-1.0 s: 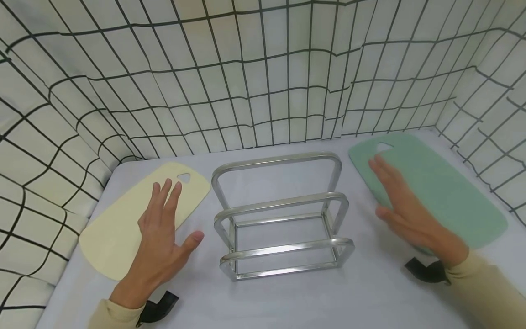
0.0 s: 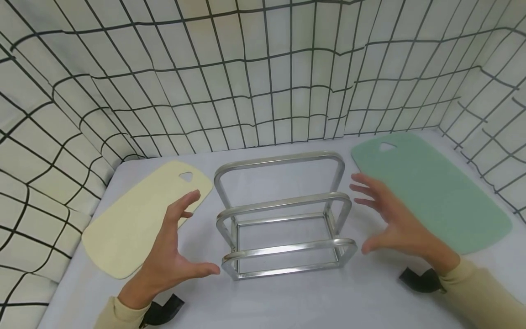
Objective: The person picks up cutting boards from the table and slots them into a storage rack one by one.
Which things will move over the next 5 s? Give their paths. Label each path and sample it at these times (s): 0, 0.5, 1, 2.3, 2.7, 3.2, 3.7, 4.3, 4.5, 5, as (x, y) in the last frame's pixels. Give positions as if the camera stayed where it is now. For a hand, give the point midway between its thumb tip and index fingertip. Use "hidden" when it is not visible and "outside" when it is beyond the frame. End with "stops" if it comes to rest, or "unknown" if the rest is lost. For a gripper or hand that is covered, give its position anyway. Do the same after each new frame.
left hand: (197, 228) (200, 234) (204, 235) (217, 240) (221, 242) (222, 248) (222, 250) (222, 249) stops
right hand: (347, 213) (342, 218) (340, 224) (328, 231) stops

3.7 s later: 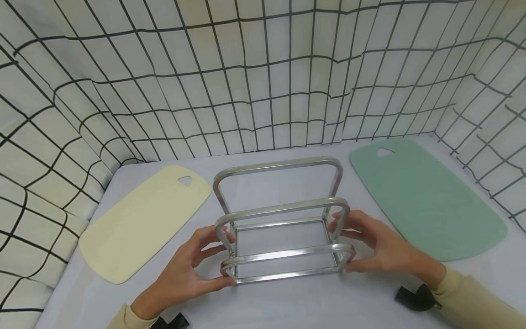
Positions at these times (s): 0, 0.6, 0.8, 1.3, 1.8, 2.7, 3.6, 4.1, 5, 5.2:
metal cutting board rack: (283, 221) (284, 221) (283, 220) (283, 218) (282, 217) (282, 214) (281, 211) (281, 209) (281, 206) (280, 204)
left hand: (221, 254) (221, 253) (221, 251) (222, 249) (221, 248) (222, 244) (222, 240) (222, 240) (222, 235) (222, 234)
right hand: (328, 241) (328, 241) (328, 240) (327, 239) (326, 238) (325, 234) (323, 231) (322, 231) (322, 225) (321, 224)

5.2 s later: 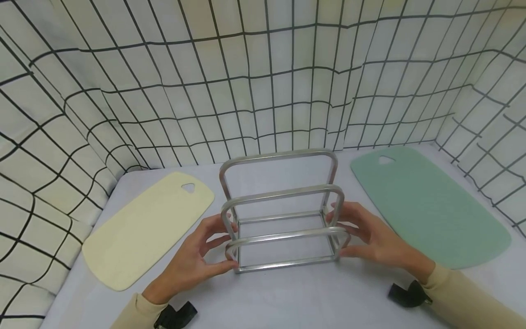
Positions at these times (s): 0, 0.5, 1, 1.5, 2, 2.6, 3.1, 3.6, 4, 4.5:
left hand: (226, 240) (225, 237) (225, 235) (225, 233) (225, 232) stops
right hand: (323, 230) (322, 228) (322, 226) (322, 223) (321, 223) stops

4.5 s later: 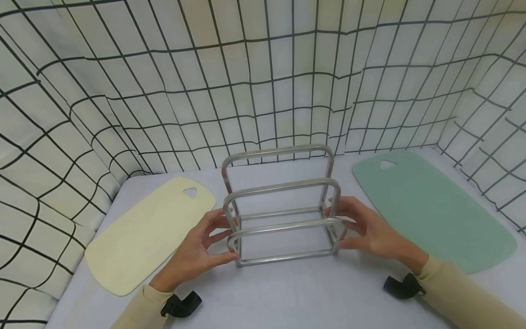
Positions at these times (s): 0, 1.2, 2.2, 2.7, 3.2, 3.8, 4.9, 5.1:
metal cutting board rack: (282, 204) (282, 200) (281, 198) (281, 197) (281, 195) (280, 193) stops
left hand: (226, 232) (226, 229) (226, 226) (226, 225) (226, 223) (226, 222) (226, 217) unknown
right hand: (322, 223) (321, 218) (320, 216) (320, 215) (319, 213) (318, 211) stops

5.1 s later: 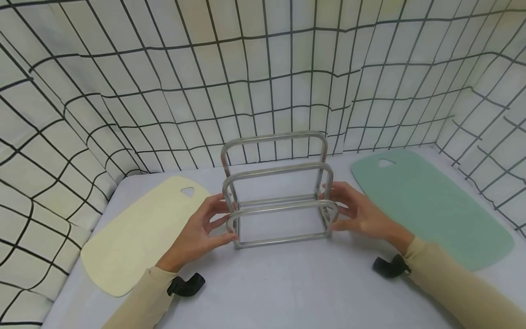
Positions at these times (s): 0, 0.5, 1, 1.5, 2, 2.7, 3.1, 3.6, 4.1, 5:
metal cutting board rack: (279, 189) (279, 187) (278, 186) (278, 185) (278, 185) (277, 182) (278, 181) (277, 180) (277, 177) (277, 175)
right hand: (315, 207) (315, 206) (314, 203) (314, 203) (314, 202) (313, 199) (313, 198) (313, 197) (313, 193) (311, 191)

